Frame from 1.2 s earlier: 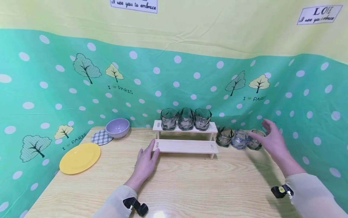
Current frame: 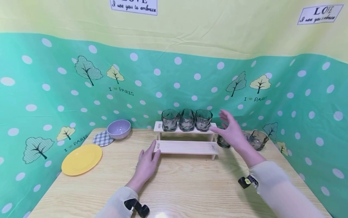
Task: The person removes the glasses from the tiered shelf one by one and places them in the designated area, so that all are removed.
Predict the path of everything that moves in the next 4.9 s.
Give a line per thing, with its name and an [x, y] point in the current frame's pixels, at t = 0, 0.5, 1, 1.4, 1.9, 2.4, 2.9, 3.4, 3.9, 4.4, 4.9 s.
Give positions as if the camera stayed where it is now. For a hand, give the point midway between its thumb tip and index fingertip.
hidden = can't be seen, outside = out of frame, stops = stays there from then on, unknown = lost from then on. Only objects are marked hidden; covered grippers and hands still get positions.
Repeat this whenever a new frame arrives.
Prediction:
smoky gray glass tumbler: [203, 121] [203, 121] [204, 120] [204, 120] [204, 120] [204, 120] [208, 122] [214, 127] [225, 133] [233, 140] [233, 146]
right hand: [216, 118] [208, 117] [204, 117] [204, 116] [204, 116] [203, 116] [206, 118] [213, 122] [224, 129] [231, 137] [232, 143]

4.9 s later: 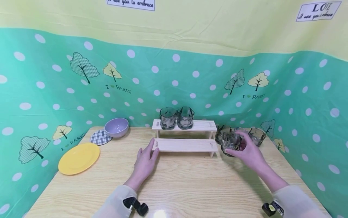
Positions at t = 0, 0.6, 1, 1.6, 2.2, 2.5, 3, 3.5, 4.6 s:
smoky gray glass tumbler: [231, 144] [230, 148] [230, 148] [228, 148] [228, 147] [235, 135] stops
right hand: [230, 141] [230, 145] [229, 146] [227, 147] [229, 143] [229, 135] [217, 127] [201, 120] [184, 110]

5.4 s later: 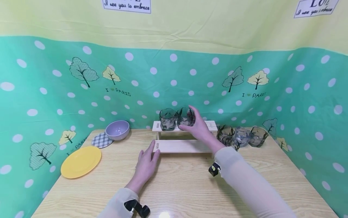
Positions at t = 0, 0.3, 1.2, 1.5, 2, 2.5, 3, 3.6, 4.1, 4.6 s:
smoky gray glass tumbler: [186, 118] [186, 118] [187, 119] [190, 121] [198, 125] [213, 129] [231, 132] [251, 136] [256, 141] [253, 147]
right hand: [183, 115] [183, 115] [183, 116] [186, 118] [195, 122] [210, 126] [229, 128] [250, 132] [255, 138] [252, 145]

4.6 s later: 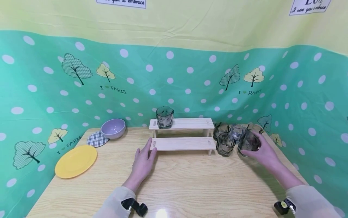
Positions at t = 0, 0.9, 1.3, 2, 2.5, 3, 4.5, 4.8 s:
right hand: [247, 142] [243, 143] [243, 143] [247, 132] [231, 123] [208, 118] [172, 115] [167, 115]

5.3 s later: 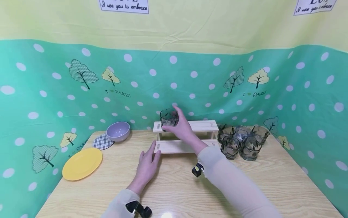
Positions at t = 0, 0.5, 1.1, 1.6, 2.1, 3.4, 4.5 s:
smoky gray glass tumbler: [169, 120] [168, 119] [170, 120] [173, 119] [179, 118] [196, 118] [224, 120]
right hand: [166, 115] [165, 115] [166, 116] [170, 115] [175, 115] [192, 114] [221, 114]

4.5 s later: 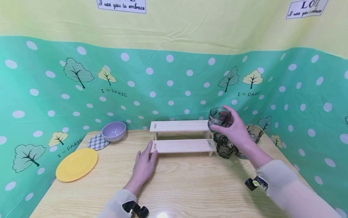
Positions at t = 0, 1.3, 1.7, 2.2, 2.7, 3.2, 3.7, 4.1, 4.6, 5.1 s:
smoky gray glass tumbler: [220, 120] [254, 126] [264, 130] [271, 137] [270, 145] [267, 149] [265, 150] stops
right hand: [217, 114] [252, 121] [263, 124] [271, 131] [271, 139] [268, 145] [265, 146] stops

